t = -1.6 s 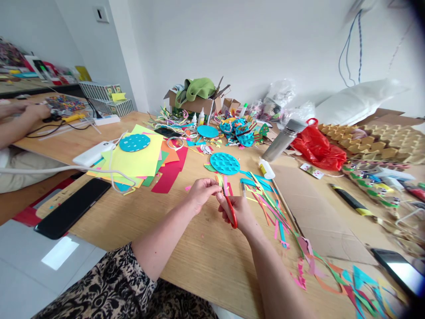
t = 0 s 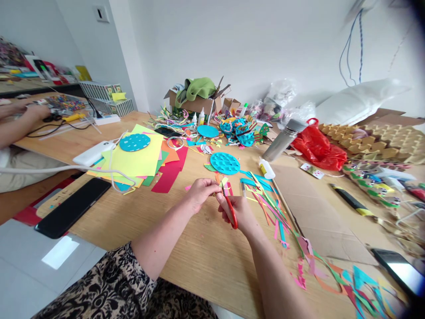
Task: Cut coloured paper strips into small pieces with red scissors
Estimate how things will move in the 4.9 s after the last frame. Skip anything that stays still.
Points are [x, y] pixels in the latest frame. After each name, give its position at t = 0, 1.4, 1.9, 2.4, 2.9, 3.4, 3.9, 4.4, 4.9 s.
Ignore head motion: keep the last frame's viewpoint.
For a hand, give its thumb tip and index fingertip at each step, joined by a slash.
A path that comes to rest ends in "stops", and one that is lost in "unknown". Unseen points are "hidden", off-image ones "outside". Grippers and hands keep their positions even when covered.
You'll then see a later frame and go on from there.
long yellow-green paper strip: [224, 182] [229, 184] [231, 183] [237, 187] [238, 188] [239, 186] [236, 187] [235, 187] [238, 192]

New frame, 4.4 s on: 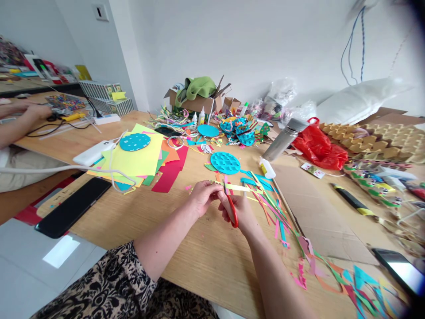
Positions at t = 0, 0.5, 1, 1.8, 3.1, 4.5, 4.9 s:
long yellow-green paper strip: [236, 187] [239, 192] [239, 193] [222, 185] stops

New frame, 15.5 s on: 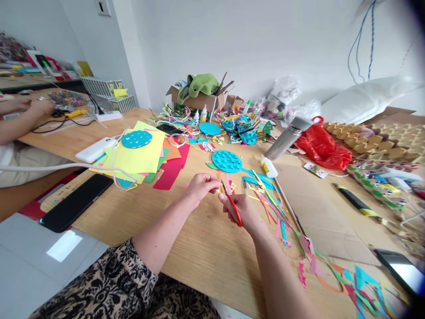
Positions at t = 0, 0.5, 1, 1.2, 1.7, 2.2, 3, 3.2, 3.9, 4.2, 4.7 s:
red scissors: [233, 205] [235, 203] [236, 203] [236, 202] [240, 199] [240, 201] [238, 200] [249, 198] [226, 208] [228, 206] [227, 204]
short yellow-green paper strip: hidden [218, 187] [218, 187] [218, 187] [223, 185] [226, 182] [223, 190] [220, 174] [213, 164] [210, 167] [207, 167]
left hand: [222, 184]/[221, 185] [193, 188]/[193, 190] [196, 184]/[199, 182] [221, 192]/[223, 183] [224, 181]/[219, 183] [220, 174]/[219, 171] [224, 193]/[222, 194] [219, 178]/[220, 179] [217, 174]/[217, 173] [217, 175]/[216, 174] [213, 173]/[213, 172]
right hand: [216, 197]/[225, 213] [218, 192]/[226, 210] [220, 192]/[227, 210] [219, 193]/[226, 210] [223, 190]/[228, 199] [228, 192]/[231, 197] [230, 190]/[231, 191] [237, 185]/[237, 181] [211, 200]/[220, 215] stops

